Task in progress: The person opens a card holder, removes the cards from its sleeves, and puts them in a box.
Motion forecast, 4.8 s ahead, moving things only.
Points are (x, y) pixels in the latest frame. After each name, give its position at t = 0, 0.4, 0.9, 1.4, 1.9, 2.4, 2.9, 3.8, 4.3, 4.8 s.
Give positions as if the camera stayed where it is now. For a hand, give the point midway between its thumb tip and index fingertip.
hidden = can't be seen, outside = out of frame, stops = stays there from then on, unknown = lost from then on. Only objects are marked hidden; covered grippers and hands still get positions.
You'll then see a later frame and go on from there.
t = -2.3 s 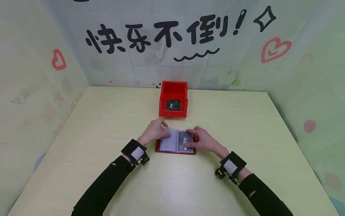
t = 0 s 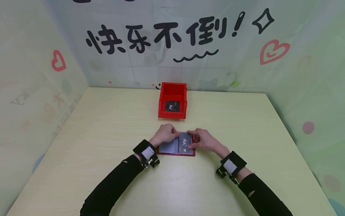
black VIP card: (185, 143) (184, 142) (181, 142) (173, 140) (168, 133) (171, 112) (174, 101) (177, 103) (172, 106) (172, 106)
left hand: (176, 134) (175, 134) (175, 137) (170, 135) (167, 126) (168, 107) (170, 96) (176, 107) (179, 114) (178, 136)

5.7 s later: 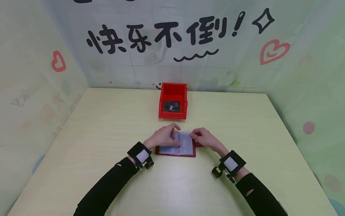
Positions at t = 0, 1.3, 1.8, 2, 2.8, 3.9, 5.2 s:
black VIP card: hidden (183, 142) (183, 142) (183, 142) (183, 142) (182, 142) (169, 139)
left hand: (178, 136) (167, 129) (169, 130) (173, 132) (175, 132) (175, 132) (166, 128)

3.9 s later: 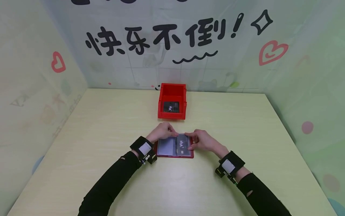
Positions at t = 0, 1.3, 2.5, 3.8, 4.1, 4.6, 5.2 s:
black VIP card: (182, 144) (169, 142) (171, 102) (173, 103) (173, 104) (173, 105) (171, 107)
left hand: (175, 134) (166, 130) (169, 103) (174, 110) (174, 109) (175, 109) (176, 117)

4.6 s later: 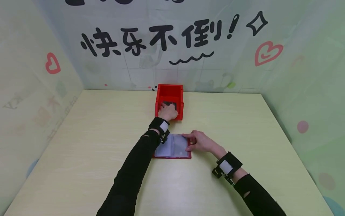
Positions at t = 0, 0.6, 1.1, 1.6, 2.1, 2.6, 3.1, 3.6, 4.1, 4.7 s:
left hand: (172, 110) (173, 118) (175, 141) (174, 141) (176, 135) (173, 129) (165, 131) (174, 136) stops

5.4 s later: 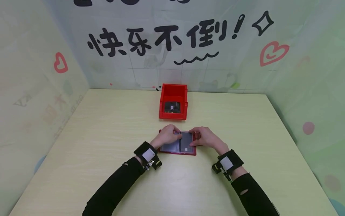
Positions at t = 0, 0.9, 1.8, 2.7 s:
plain black chip card: (186, 142) (182, 141) (171, 131) (176, 104)
left hand: (179, 134) (175, 134) (167, 125) (171, 103)

